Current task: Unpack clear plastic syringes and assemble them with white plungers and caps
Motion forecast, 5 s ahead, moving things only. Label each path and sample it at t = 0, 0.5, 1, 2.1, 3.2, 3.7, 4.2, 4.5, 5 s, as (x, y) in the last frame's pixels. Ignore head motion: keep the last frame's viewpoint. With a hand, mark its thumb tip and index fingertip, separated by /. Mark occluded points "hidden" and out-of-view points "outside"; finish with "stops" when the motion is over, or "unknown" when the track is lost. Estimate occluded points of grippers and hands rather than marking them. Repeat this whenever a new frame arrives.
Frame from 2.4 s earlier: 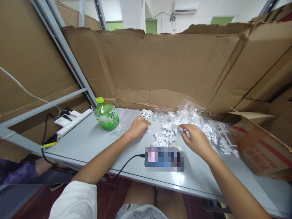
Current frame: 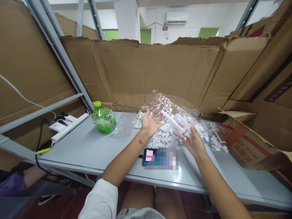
clear plastic bag: (172, 116) (174, 121) (176, 121) (180, 124) (189, 124) (194, 121) (200, 118) (199, 119) (191, 122)
clear syringe barrel: (180, 124) (182, 126) (181, 127) (176, 129) (149, 128) (145, 129) stops
white syringe plunger: (167, 116) (167, 121) (163, 124) (155, 122) (130, 131) (131, 138) (131, 140) stops
left hand: (149, 109)/(158, 109) (150, 116)/(150, 110) (151, 123)/(149, 122) (143, 120)/(146, 118) (120, 135)/(119, 132) (122, 145)/(121, 143) (145, 156)/(149, 152) (152, 152)/(153, 154) (157, 129)/(158, 129)
right hand: (192, 125)/(188, 122) (193, 124)/(192, 116) (193, 120)/(189, 114) (203, 123)/(197, 121) (208, 122)/(201, 119) (205, 121)/(199, 115) (218, 118)/(211, 112) (222, 122)/(215, 117) (212, 126)/(208, 119)

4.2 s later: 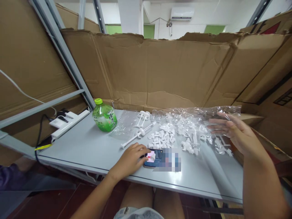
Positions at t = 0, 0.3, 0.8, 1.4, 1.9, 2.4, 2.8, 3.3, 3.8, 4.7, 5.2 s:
clear plastic bag: (206, 120) (205, 121) (197, 124) (181, 126) (179, 123) (180, 122) (171, 116) (175, 116) (175, 106) (134, 112) (128, 120)
left hand: (147, 157)/(151, 153) (154, 154)/(154, 155) (159, 130)/(160, 130) (152, 119)/(147, 110) (143, 116)/(154, 107) (165, 113)/(164, 116) (153, 104)/(153, 109) (155, 106)/(155, 108) (152, 117)/(151, 122) (122, 117)/(120, 118) (119, 123)/(122, 123)
right hand: (227, 121)/(218, 114) (229, 125)/(222, 119) (219, 129)/(213, 121) (204, 128)/(202, 121) (196, 124)/(196, 120) (183, 132)/(184, 124) (199, 128)/(197, 132) (185, 127)/(183, 129) (191, 121)/(183, 119) (186, 130)/(181, 131) (187, 132)/(183, 133)

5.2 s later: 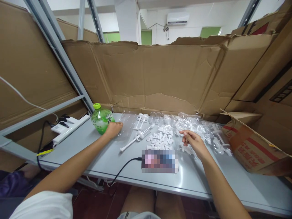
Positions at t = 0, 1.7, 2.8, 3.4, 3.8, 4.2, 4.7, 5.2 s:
clear syringe barrel: (145, 133) (166, 127) (170, 128) (170, 129) (170, 130) (170, 133) (174, 140) (174, 143)
white syringe plunger: (130, 144) (172, 108) (183, 124) (181, 125) (181, 125) (182, 126) (186, 135) (186, 139)
small white syringe cap: hidden hidden (159, 131) (158, 133) (157, 133) (158, 135) (161, 141) (149, 136)
left hand: (118, 126)/(120, 125) (164, 134)/(172, 133) (163, 134)/(161, 132) (162, 135)/(158, 137) (161, 135)/(159, 133) (159, 130)/(158, 144) (163, 140)/(160, 147) (151, 137)/(151, 136)
right hand: (184, 132)/(180, 133) (168, 125)/(169, 118) (173, 127)/(174, 125) (173, 127)/(172, 127) (173, 127)/(173, 127) (174, 130)/(175, 129) (178, 138)/(177, 137) unknown

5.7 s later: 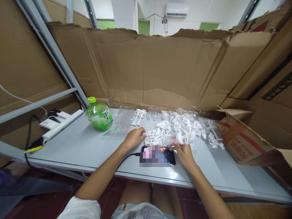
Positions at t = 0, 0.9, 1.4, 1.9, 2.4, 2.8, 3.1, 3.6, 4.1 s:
clear syringe barrel: (173, 140) (170, 152) (167, 148) (172, 146) (159, 156) (172, 147) (176, 145) (175, 144) (164, 125)
white syringe plunger: (185, 137) (171, 132) (165, 127) (132, 107) (127, 114) (123, 119) (126, 120) (136, 116) (138, 115)
left hand: (145, 136)/(145, 134) (170, 142)/(177, 134) (168, 133)/(172, 124) (129, 97)/(129, 97) (130, 115)/(132, 112) (121, 128)/(125, 126) (119, 129)/(123, 128) (135, 121)/(136, 121) (140, 127)/(142, 124)
right hand: (175, 140)/(174, 136) (173, 147)/(163, 141) (169, 139)/(162, 142) (169, 139)/(167, 138) (160, 149)/(157, 150) (172, 141)/(169, 139) (177, 139)/(173, 136) (175, 137)/(172, 132) (166, 120)/(166, 116)

